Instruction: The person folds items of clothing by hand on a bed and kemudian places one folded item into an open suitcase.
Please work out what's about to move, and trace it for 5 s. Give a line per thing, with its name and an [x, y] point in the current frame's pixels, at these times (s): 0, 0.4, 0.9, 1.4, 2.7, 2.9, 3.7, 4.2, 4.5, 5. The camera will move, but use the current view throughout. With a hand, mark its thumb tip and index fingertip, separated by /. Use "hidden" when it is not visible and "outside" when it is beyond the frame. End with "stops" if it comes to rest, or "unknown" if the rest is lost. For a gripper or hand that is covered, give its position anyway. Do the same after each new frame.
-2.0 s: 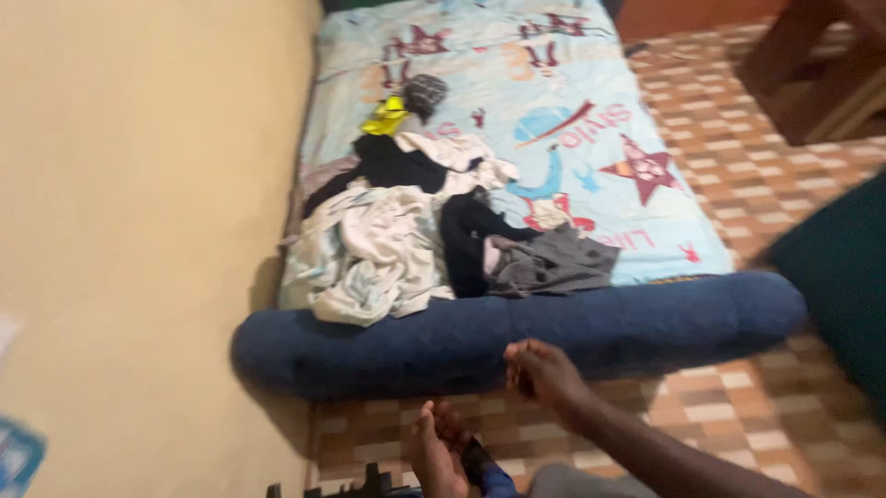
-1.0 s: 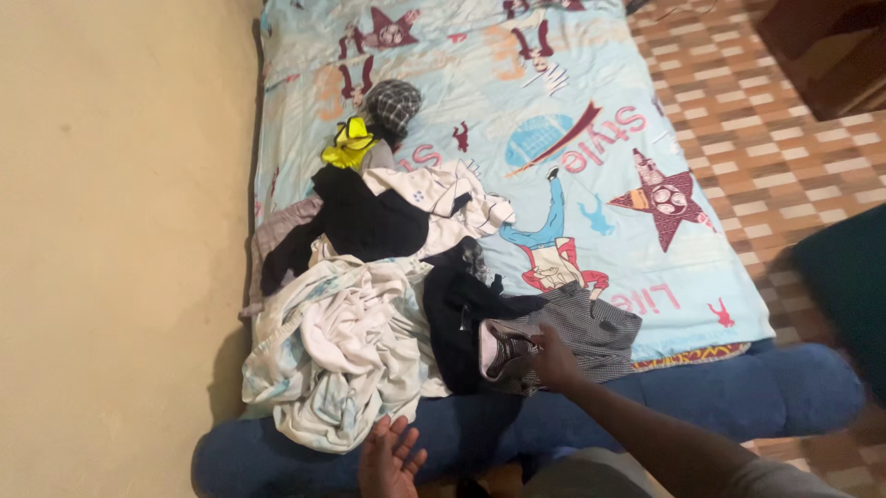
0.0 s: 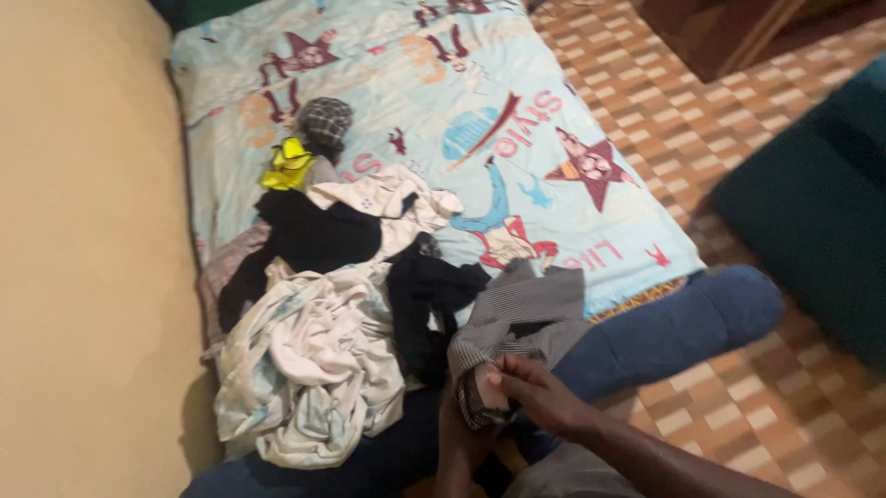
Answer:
grey checked shirt: [515, 329] [391, 398] [398, 385] [362, 385] [358, 437] stops
black trousers with plaid waistband: [426, 297] [426, 297] [426, 304] [422, 295] [668, 410] [761, 471] outside outside outside outside
left hand: [478, 386]/[478, 375] [377, 411]/[354, 409] [338, 419]/[338, 423] [389, 400]/[412, 385] [766, 484]/[745, 436] [879, 482]/[856, 461] [772, 393]/[726, 412] outside outside outside
right hand: [495, 374]/[492, 385] [507, 300]/[503, 312] [434, 249]/[446, 251] [452, 244]/[435, 255] outside/[735, 465] outside outside outside outside outside

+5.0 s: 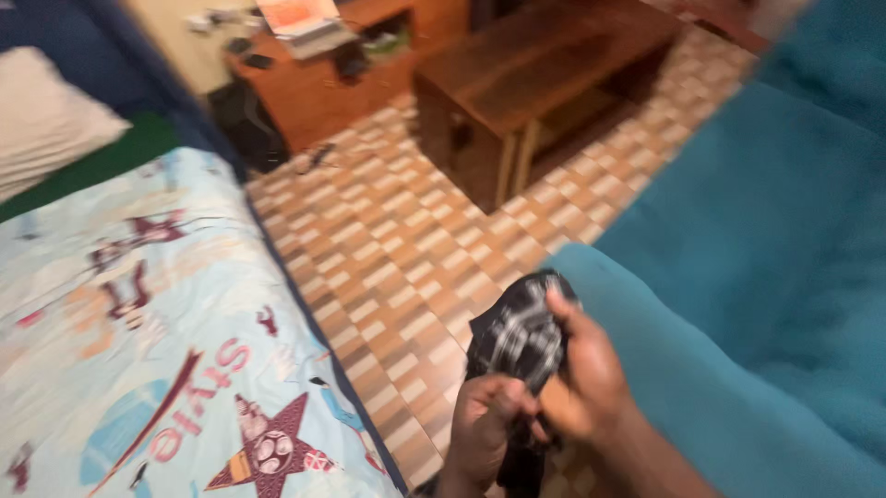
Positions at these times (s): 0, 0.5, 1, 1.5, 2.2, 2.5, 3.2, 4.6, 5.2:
black trousers with plaid waistband: [515, 353] [435, 171] [314, 100] [295, 39] [226, 28] [208, 33] [214, 28] [152, 13] [192, 78]
left hand: [515, 384]/[532, 405] [428, 210]/[427, 216] [275, 52]/[271, 60] outside/[265, 1] [199, 17]/[190, 17] outside [176, 17]/[173, 30] [196, 66]/[186, 52] [221, 76]/[218, 85]
right hand: [555, 297]/[525, 305] [486, 101]/[472, 115] [377, 132]/[390, 157] [330, 62]/[315, 48] outside [233, 16]/[231, 43] [173, 3]/[160, 14] outside [107, 72]/[109, 82]

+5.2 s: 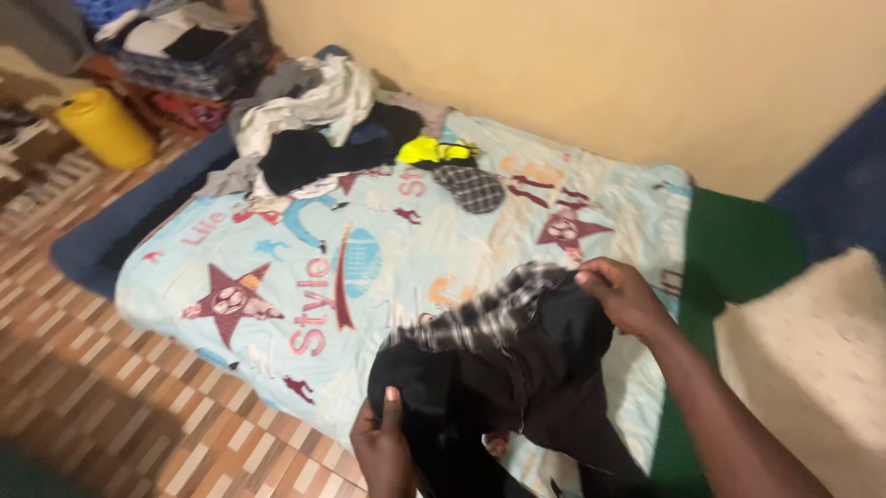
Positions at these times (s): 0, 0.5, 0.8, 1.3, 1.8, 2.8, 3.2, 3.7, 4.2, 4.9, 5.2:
black trousers with plaid waistband: [498, 380] [441, 341] [340, 261] [348, 280] [339, 287] [352, 271] [356, 282] [363, 292] [360, 282] [382, 306] [373, 282]
left hand: [395, 388]/[404, 381] [341, 325]/[346, 326] [210, 236]/[194, 242] [287, 301]/[263, 291] [405, 306]/[412, 315] [454, 296]/[456, 301] [450, 283]/[459, 298] [366, 380]/[358, 386] [424, 361]/[425, 366] [357, 382]/[358, 385] [338, 290]/[331, 275]
right hand: [585, 281]/[585, 283] [459, 231]/[459, 238] [307, 156]/[320, 165] [319, 284]/[331, 267] [470, 310]/[479, 290] [563, 295]/[560, 306] [563, 297]/[577, 305] [457, 389]/[462, 398] [484, 357]/[488, 362] [454, 365]/[464, 361] [360, 310]/[362, 301]

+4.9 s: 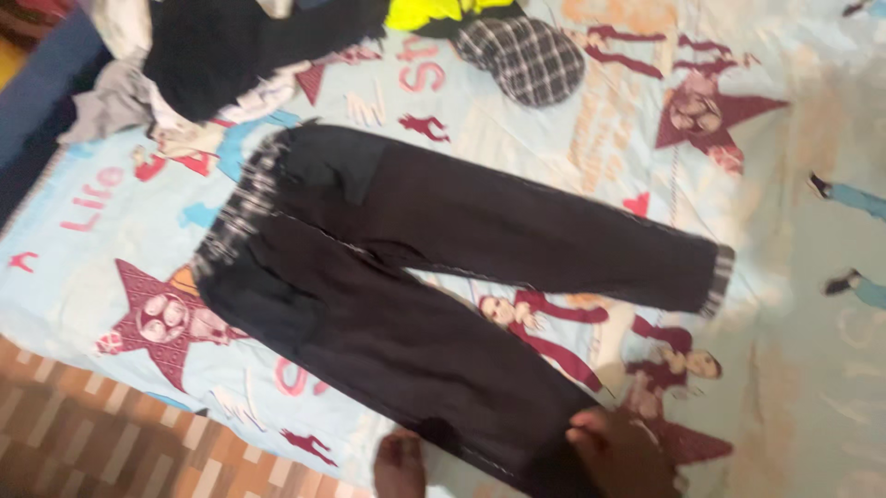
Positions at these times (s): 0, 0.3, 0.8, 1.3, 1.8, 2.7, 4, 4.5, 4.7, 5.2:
black trousers with plaid waistband: [408, 284] [390, 262] [390, 262] [390, 262] [390, 262] [346, 286] [269, 254] [235, 256] [237, 254] [256, 239]
left hand: [409, 436]/[411, 435] [343, 334]/[322, 307] [261, 243]/[231, 222] [183, 292]/[181, 254] [245, 293]/[262, 255] [132, 280]/[134, 261] [79, 226]/[44, 242] [253, 230]/[234, 204] [248, 229]/[234, 202] [280, 188]/[283, 190]
right hand: [570, 425]/[582, 410] [393, 374]/[392, 349] [337, 327]/[344, 289] [338, 333]/[342, 293] [323, 383]/[329, 345] [344, 339]/[353, 334] [370, 237]/[357, 222] [387, 276]/[386, 247] [432, 281]/[437, 262] [500, 240]/[505, 228]

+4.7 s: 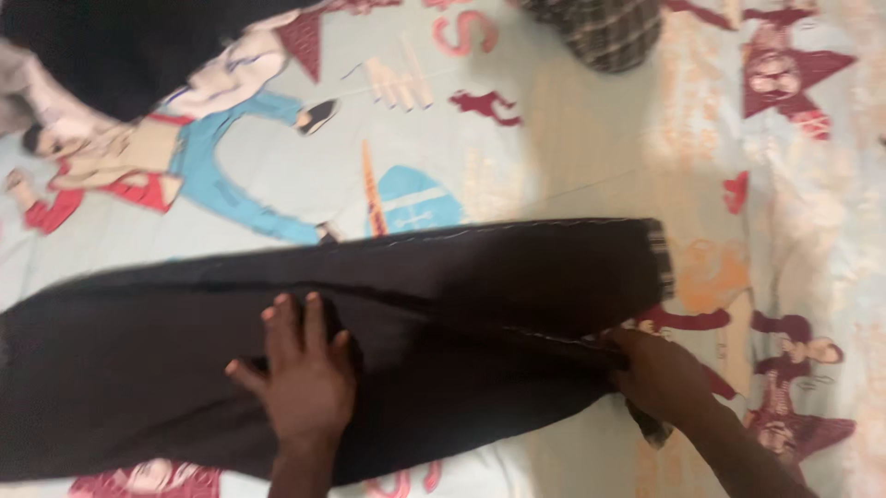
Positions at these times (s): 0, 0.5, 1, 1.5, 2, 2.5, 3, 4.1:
black trousers with plaid waistband: [312, 360] [360, 344] [422, 308] [409, 326] [427, 323] [452, 340] [404, 342] [454, 330]
left hand: [346, 334]/[312, 294] [395, 272]/[389, 269] [402, 236]/[394, 232] [574, 292]/[550, 254] [478, 236]/[468, 227] [448, 293]/[433, 256] [111, 310]/[64, 350] [415, 303]/[352, 283]
right hand: [617, 368]/[605, 338] [693, 311]/[681, 290] [671, 227]/[677, 229] [697, 275]/[698, 280] [699, 252]/[709, 245] [501, 316]/[494, 281] [476, 331]/[482, 270] [724, 290]/[737, 246]

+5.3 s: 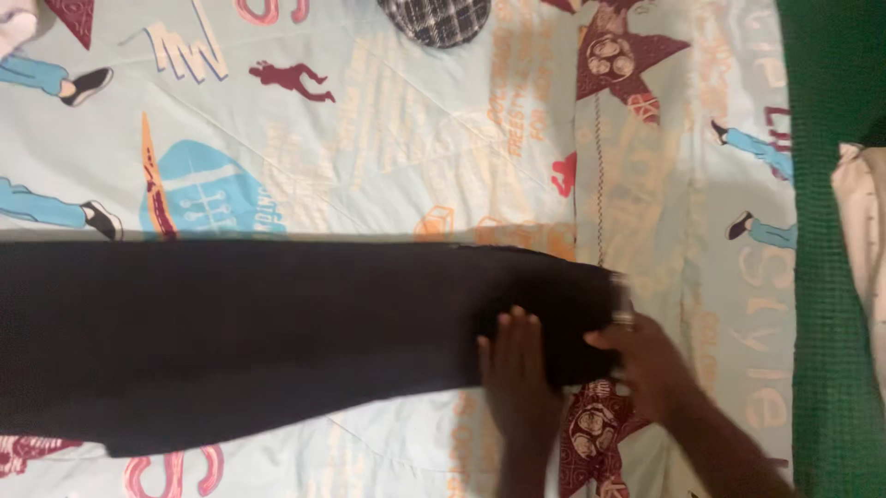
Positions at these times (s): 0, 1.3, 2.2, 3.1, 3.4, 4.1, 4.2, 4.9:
black trousers with plaid waistband: [208, 339] [251, 377] [260, 410] [219, 443] [235, 414] [238, 427] [231, 434] [274, 416]
left hand: [552, 362]/[531, 316] [506, 428]/[495, 417] [468, 483]/[464, 426] [389, 469]/[406, 468] [432, 479]/outside outside [434, 488]/outside outside
right hand: [596, 336]/[587, 328] [508, 366]/[520, 347] [523, 352]/[473, 373] [433, 390]/[415, 363] [432, 366]/[419, 336] [432, 378]/[416, 346] [428, 386]/[409, 337] [519, 396]/[483, 366]

